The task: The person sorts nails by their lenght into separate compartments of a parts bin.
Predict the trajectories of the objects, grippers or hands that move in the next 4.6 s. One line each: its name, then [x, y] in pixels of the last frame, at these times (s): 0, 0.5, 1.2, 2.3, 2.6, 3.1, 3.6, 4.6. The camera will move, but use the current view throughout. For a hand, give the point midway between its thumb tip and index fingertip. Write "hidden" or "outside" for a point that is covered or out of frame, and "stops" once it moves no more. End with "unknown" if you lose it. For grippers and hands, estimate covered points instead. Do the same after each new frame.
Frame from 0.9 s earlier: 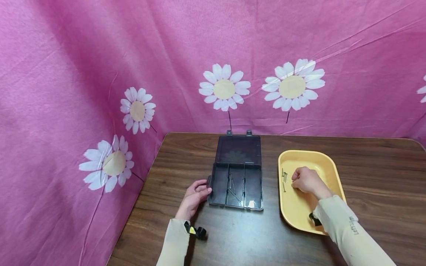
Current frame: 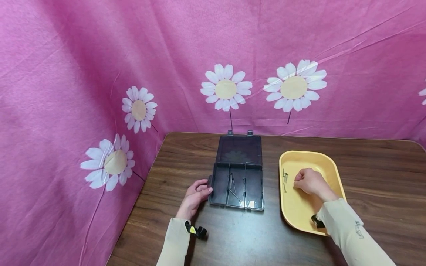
short metal nail: [294, 186] [297, 184] [303, 183] [303, 176] [301, 174] [296, 169] [289, 165] [260, 167]
right hand: [303, 186] [306, 184] [311, 181] [310, 172] [307, 170] [302, 165] [295, 162] [266, 163]

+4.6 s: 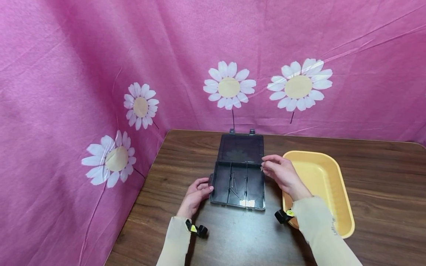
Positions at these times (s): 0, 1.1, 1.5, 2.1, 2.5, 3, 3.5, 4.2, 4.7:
short metal nail: [262, 167] [256, 176] [255, 176] [249, 178] stops
right hand: [269, 163] [263, 170] [263, 170] [265, 168] [269, 163] [285, 157] [300, 153] [299, 167] [296, 175]

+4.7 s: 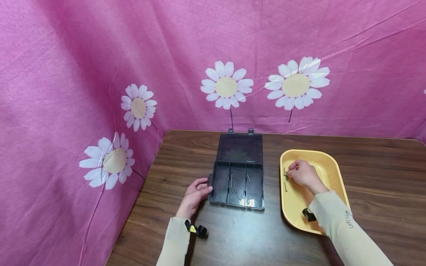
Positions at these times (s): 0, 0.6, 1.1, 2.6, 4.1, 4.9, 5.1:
short metal nail: [287, 176] [287, 176] [289, 179] [296, 189] [296, 186] [298, 184] [298, 183]
right hand: [295, 174] [295, 174] [297, 176] [306, 189] stops

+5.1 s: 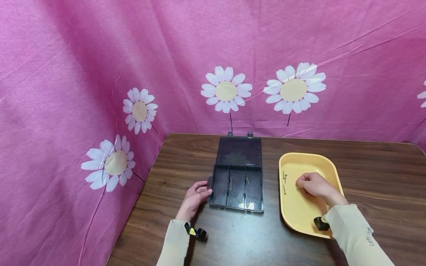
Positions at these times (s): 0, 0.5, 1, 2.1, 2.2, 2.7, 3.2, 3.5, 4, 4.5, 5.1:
short metal nail: [297, 185] [298, 182] [298, 177] [298, 167] [297, 167] [291, 167] [281, 168] [276, 168] [266, 170] [260, 172] [257, 176]
right hand: [305, 188] [305, 182] [304, 175] [304, 162] [304, 162] [299, 161] [290, 162] [284, 163] [273, 165] [266, 168] [262, 171]

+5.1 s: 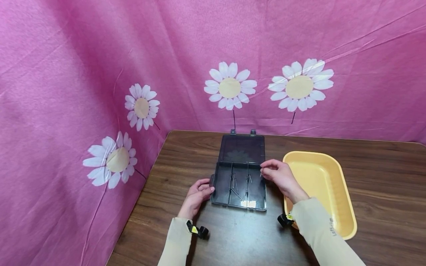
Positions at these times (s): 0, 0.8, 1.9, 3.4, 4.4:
short metal nail: [261, 174] [259, 178] [253, 180] stops
right hand: [266, 170] [265, 172] [270, 167] [300, 163] [295, 187]

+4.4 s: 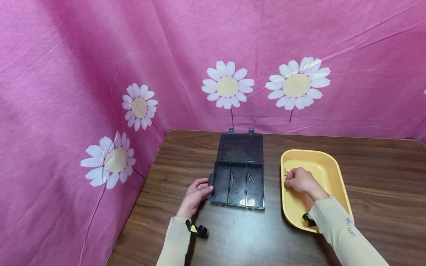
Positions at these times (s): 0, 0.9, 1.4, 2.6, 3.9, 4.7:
short metal nail: [286, 187] [286, 188] [288, 188] [288, 189] [291, 184] [295, 179]
right hand: [293, 185] [295, 189] [296, 190] [296, 191] [298, 182] [302, 179]

